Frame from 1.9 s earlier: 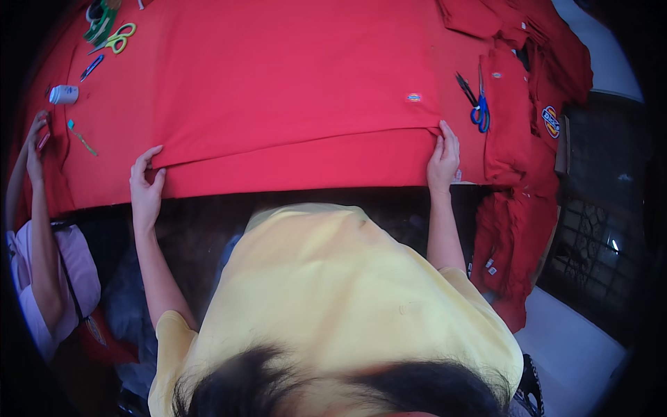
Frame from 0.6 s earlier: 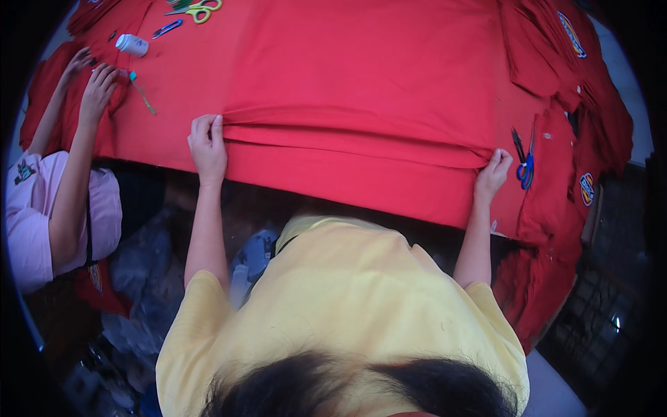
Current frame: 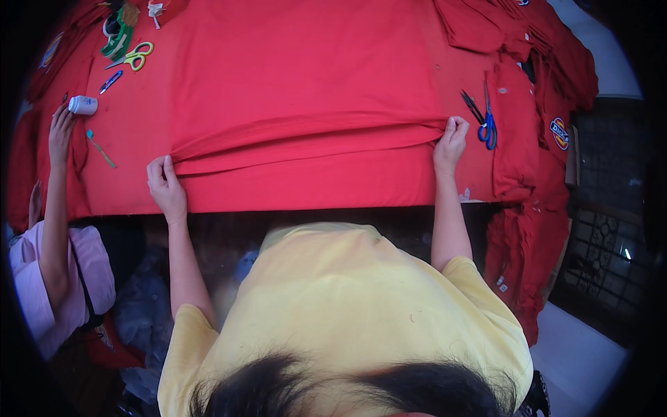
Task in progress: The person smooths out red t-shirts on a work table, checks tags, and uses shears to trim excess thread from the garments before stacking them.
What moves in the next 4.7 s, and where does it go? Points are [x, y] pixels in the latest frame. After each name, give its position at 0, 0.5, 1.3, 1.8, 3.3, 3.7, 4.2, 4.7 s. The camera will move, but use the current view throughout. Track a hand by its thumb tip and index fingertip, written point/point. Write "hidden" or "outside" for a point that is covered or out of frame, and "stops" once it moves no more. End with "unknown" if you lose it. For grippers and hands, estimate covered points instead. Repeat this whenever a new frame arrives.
left hand: [167, 159]/[167, 159] [169, 158]/[169, 157] [322, 130]/[321, 127] [323, 121]/[322, 119] [316, 125]/[319, 121] [323, 135]/[318, 121] [349, 141]/[344, 130] [287, 139]/[282, 126]
right hand: [452, 119]/[452, 120] [451, 117]/[452, 118] [335, 151]/[330, 149] [331, 130]/[330, 134] [329, 141]/[326, 145] [378, 128]/[381, 123] [370, 121]/[375, 121] [416, 122]/[415, 117]

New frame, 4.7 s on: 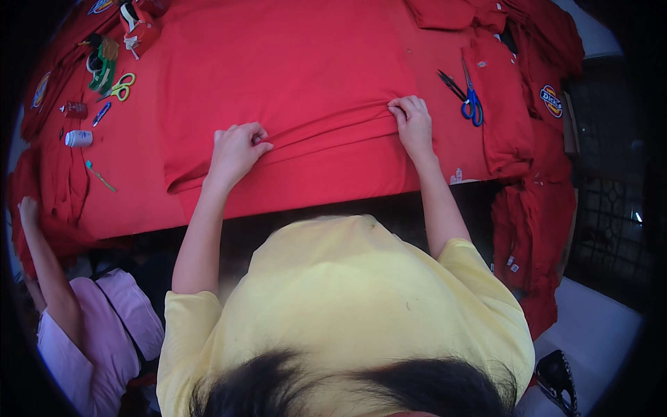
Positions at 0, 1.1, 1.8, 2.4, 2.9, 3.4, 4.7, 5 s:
red Dickies logo shirt: [287, 77] [276, 82] [271, 79] [281, 84] [286, 78] [281, 84] [279, 100] [288, 95]
left hand: [268, 145]/[261, 133] [181, 186]/[176, 180] [243, 163]/[236, 136] [191, 176]/[177, 161] [185, 154]/[180, 143] [199, 165]/[183, 140] [170, 186]/[166, 184] [255, 165]/[254, 140]
right hand: [394, 109]/[392, 104] [342, 131]/[340, 98] [252, 164]/[240, 140] [392, 110]/[395, 92] [385, 90]/[392, 84] [374, 126]/[397, 92] [429, 122]/[431, 118] [344, 141]/[343, 117]

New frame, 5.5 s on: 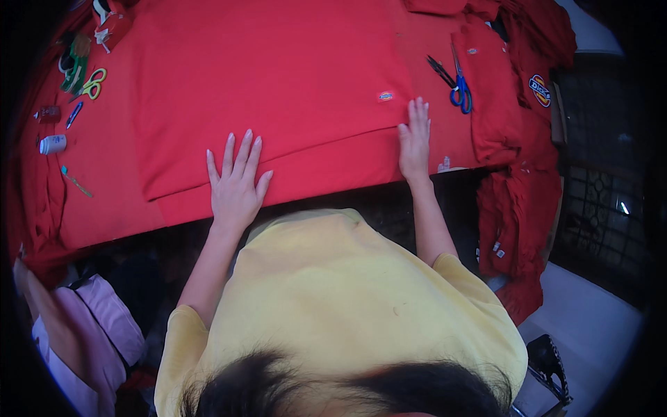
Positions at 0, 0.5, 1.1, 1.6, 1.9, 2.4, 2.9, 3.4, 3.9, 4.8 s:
red Dickies logo shirt: [269, 79] [274, 74] [270, 73] [265, 88] [265, 88] [248, 88] [248, 84] [260, 86] stops
left hand: [266, 172]/[257, 139] [248, 162]/[248, 158] [303, 188]/[303, 153] [280, 200]/[286, 180] [189, 196]/[179, 170] [129, 177]/[131, 177] [141, 176]/[142, 177] [139, 183]/[143, 174] stops
right hand: [399, 124]/[415, 103] [417, 122]/[419, 111] [414, 128]/[409, 107] [377, 121]/[380, 94] [291, 183]/[275, 151] [251, 199]/[235, 160] [185, 218]/[165, 181] [389, 131]/[414, 113] [422, 112]/[427, 115] [430, 113]/[429, 113]

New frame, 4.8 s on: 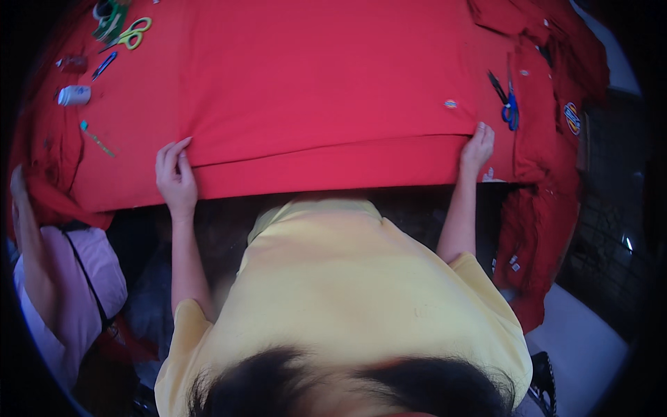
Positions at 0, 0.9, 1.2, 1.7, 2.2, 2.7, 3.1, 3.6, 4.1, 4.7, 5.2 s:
red Dickies logo shirt: [328, 71] [313, 71] [320, 56] [319, 47] [348, 4] hidden hidden outside stops
red sleeveless shirt with white tags: [331, 167] [331, 167] [331, 167] [331, 167] [331, 167] [331, 167] [331, 167] [349, 39] [355, 33] [346, 28] [320, 83]
left hand: [180, 151]/[185, 141] [169, 154]/[161, 136] [177, 150]/[172, 133] [186, 70]/[182, 69] [159, 56]/[159, 55] unknown
right hand: [482, 124]/[479, 124] [483, 124]/[480, 123] [483, 123]/[483, 126] [467, 47]/[465, 48] [532, 35]/[529, 37] unknown

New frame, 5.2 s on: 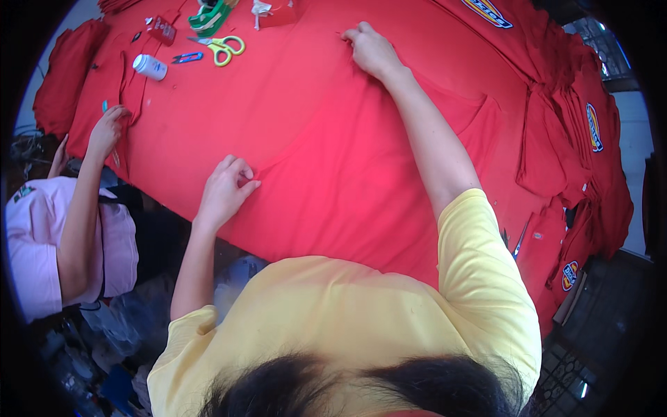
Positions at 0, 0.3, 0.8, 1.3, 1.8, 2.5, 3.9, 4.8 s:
red sleeveless shirt with white tags: [360, 188] [390, 199] [392, 202] [408, 206] [384, 196] [372, 228] [386, 156] [382, 164]
left hand: [254, 183]/[245, 176] [300, 231]/[303, 222] [304, 279]/[315, 270] [503, 125]/[506, 114] [417, 80]/[427, 63] [216, 77]/[230, 73] [230, 172]/[230, 148] [277, 229]/[277, 201]
right hand: [360, 45]/[348, 40] [465, 110]/[457, 99] [476, 252]/[481, 247] [467, 245]/[471, 251] [432, 283]/[429, 273] [539, 231]/[537, 223] [481, 258]/[488, 251] [425, 269]/[445, 252]

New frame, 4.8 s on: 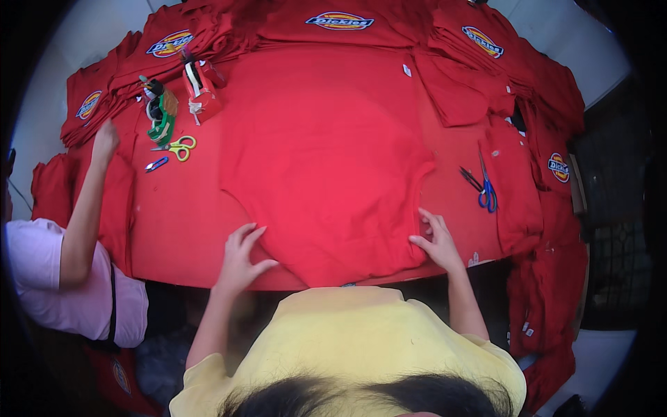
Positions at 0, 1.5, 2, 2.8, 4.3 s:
red sleeveless shirt with white tags: [325, 172] [314, 211] [383, 198] [323, 192] [317, 202]
left hand: [273, 260]/[263, 236] [277, 196]/[265, 179] [238, 129]/[242, 117] [118, 88]/[132, 71] [177, 218]/[176, 199]
right hand: [414, 237]/[421, 214] [456, 108]/[440, 98] [530, 54]/[513, 55] [544, 85]/[532, 75] [491, 181]/[491, 171]

